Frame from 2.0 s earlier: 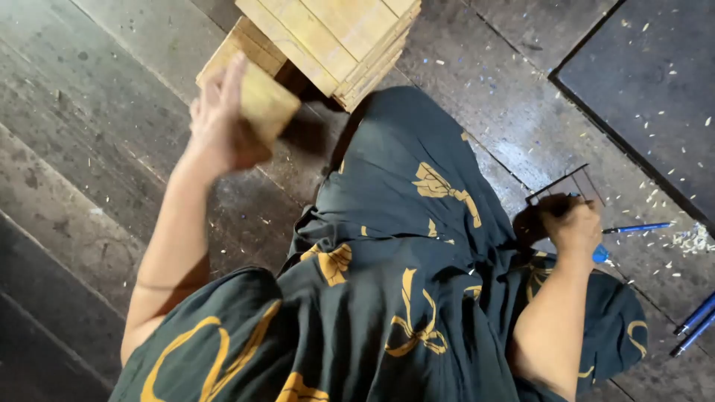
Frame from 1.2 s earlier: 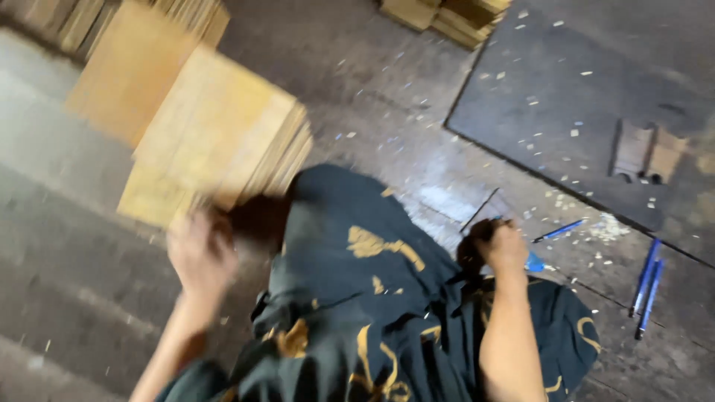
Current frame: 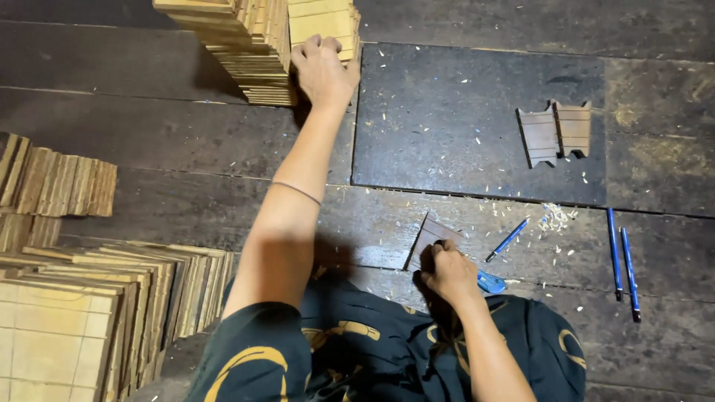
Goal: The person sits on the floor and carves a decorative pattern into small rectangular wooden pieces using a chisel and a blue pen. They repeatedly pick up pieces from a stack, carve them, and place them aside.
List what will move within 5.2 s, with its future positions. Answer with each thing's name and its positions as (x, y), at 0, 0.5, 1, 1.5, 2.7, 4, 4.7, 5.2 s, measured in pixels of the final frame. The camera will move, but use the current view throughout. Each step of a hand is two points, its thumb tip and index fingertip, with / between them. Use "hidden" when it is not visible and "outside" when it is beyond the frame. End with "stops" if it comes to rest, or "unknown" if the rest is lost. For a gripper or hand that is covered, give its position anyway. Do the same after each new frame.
yellow wooden tile with ruled lines: (322, 25) (325, 32) (372, 218) (380, 222) stops
brown template with central cutout: (433, 242) (438, 241) (443, 233) (450, 232) (385, 227) (383, 217) stops
blue pencil: hidden hidden hidden hidden hidden (421, 217) (417, 214) (411, 282)
left hand: (353, 60)/(338, 50) (362, 60)/(312, 37) (390, 247)/(361, 216) (382, 260)/(373, 226) (377, 263)/(368, 225) (380, 248)/(373, 214) stops
right hand: (423, 276)/(437, 255) (429, 273)/(442, 251) (436, 268)/(446, 245) (440, 267)/(451, 246) (387, 260)/(394, 237) (416, 213)/(417, 209) (410, 206)/(409, 201) (394, 275)/(397, 282)

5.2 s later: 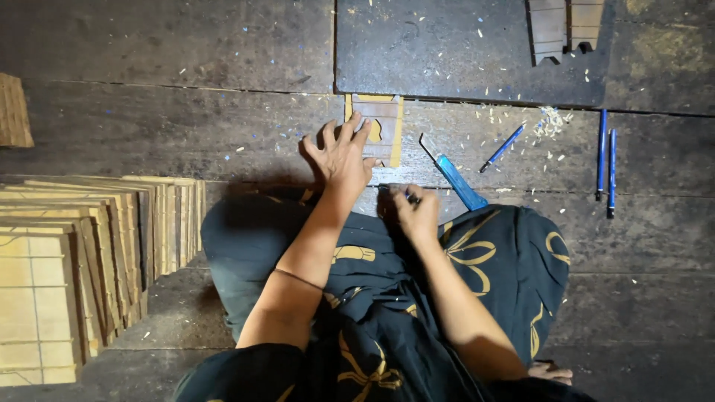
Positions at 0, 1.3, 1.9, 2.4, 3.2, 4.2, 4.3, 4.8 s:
blue pencil: (410, 198) (366, 173) hidden hidden hidden (421, 176) stops
left hand: (374, 161)/(367, 125) (357, 105)/(365, 112) (347, 96)/(379, 12) (363, 111)/(377, 6) (348, 87)/(382, 9) (352, 120)/(359, 113) (350, 121)/(355, 125) (352, 110)/(367, 119)
right hand: (392, 191)/(395, 198) (363, 183)/(361, 169) (352, 129)/(347, 118) (361, 199)/(350, 168) (352, 133)/(349, 125) (432, 173)/(424, 168) (432, 175)/(428, 166) (414, 172)/(413, 168)

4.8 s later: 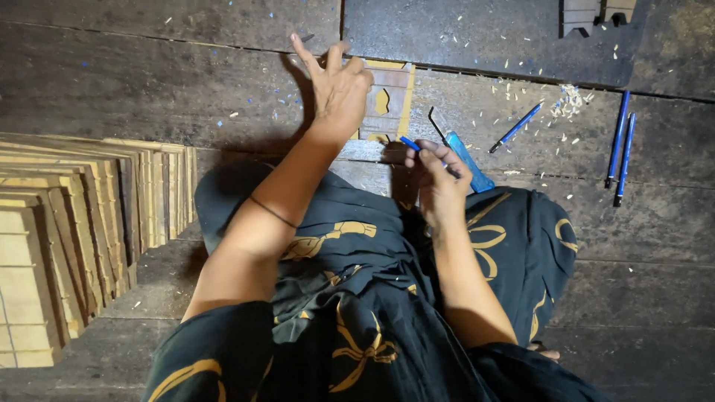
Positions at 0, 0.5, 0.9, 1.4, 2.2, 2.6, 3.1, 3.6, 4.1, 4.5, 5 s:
blue pencil: (427, 156) (378, 164) (390, 141) (393, 141) (389, 147) (387, 150) (383, 154) (378, 158) (374, 162) (382, 148) (379, 147)
blue-handled utility knife: (460, 151) (460, 151) (454, 141) (411, 149) (436, 171) (503, 154) (415, 161) (426, 169) (420, 162) (415, 157) (407, 162)
left hand: (358, 78)/(375, 90) (371, 134)/(374, 132) (390, 146)/(396, 139) (391, 145)/(399, 146) (395, 157)/(398, 177) (381, 153)/(397, 142) (389, 151)/(400, 160) (394, 157)/(399, 168) (369, 157)/(382, 150) (378, 148)/(391, 139) (382, 155)/(388, 167)
right hand: (423, 152)/(422, 147) (365, 203)/(379, 146) (448, 155)/(458, 132) (415, 153)/(408, 123) (409, 165)/(411, 140) (491, 133)/(492, 106) (399, 160)/(400, 128) (407, 166)/(406, 140) (514, 135)/(511, 117) (411, 154)/(409, 128) (391, 159)/(391, 130)

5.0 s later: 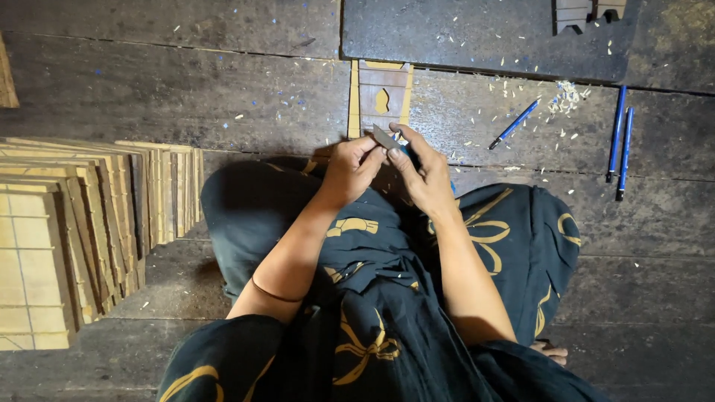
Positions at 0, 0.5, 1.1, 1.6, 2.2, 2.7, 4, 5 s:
blue pencil: (380, 139) (377, 138) (381, 140) (384, 143) (368, 147) (432, 113) (389, 162) (375, 150)
blue-handled utility knife: (407, 151) (484, 135) (405, 150) (440, 144) (474, 139) stops
left hand: (383, 148)/(389, 159) (374, 142)/(383, 129) (381, 141)/(388, 135) (377, 146)/(389, 134) (371, 124)/(380, 115) (372, 119)/(377, 91) (346, 119)/(374, 80) (354, 112)/(374, 77)
right hand: (391, 150)/(391, 121) (476, 121)/(473, 102) (390, 147)/(390, 115) (445, 131)/(444, 118) (393, 154)/(402, 126) (430, 111)/(432, 108) (384, 160)/(381, 154) (375, 152)/(371, 148)

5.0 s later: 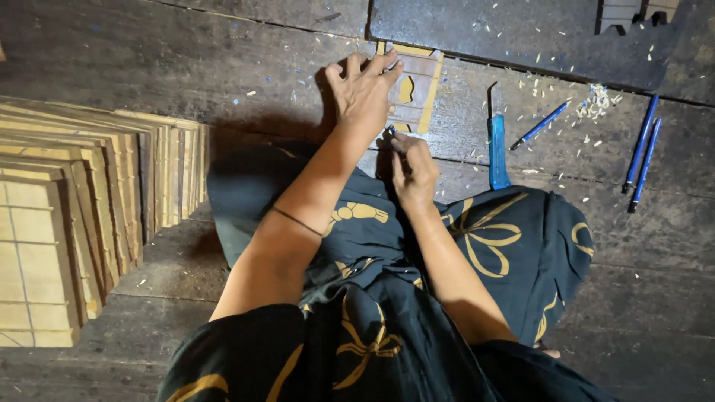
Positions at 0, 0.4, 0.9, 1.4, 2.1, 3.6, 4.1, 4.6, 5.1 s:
blue pencil: (399, 147) (407, 142) (405, 147) (416, 143) (432, 137) (427, 94) (422, 106) (423, 92) (418, 85)
left hand: (375, 101)/(402, 66) (367, 108)/(400, 68) (395, 78)/(390, 72) (392, 40)/outside (387, 69)/(394, 61) (395, 116)/(401, 72) (394, 113)/(402, 72) stops
right hand: (399, 150)/(395, 144) (412, 147)/(409, 144) (405, 149)/(401, 134) (383, 84)/(382, 71) (425, 135)/(423, 128) (418, 95)/(417, 92) (413, 104)/(414, 103) (423, 102)/(417, 98) (404, 108)/(408, 93)

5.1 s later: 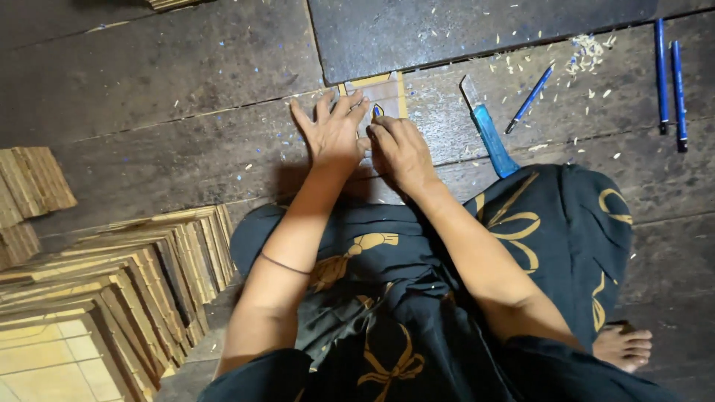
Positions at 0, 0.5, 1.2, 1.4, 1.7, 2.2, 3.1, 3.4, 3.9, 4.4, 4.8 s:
blue pencil: (378, 114) (380, 115) (384, 124) (384, 125) hidden hidden (389, 106) (393, 81) (371, 75) (417, 115) (454, 146)
left hand: (367, 142)/(365, 103) (360, 127)/(366, 107) (355, 127)/(369, 109) (354, 128)/(369, 107) (359, 120)/(370, 106) (374, 140)/(361, 113) (363, 142)/(363, 104) (364, 143)/(359, 107) (350, 136)/(358, 108) (356, 142)/(366, 122) (369, 136)/(366, 103)
right hand: (373, 138)/(371, 125) (369, 127)/(369, 135) (367, 129)/(362, 138) (367, 130)/(362, 138) (368, 122)/(364, 126) (380, 100)/(378, 101) (381, 107)/(381, 104) (381, 83)/(381, 74) (367, 77)/(367, 84) (383, 76)/(382, 82) (395, 166)/(389, 132)

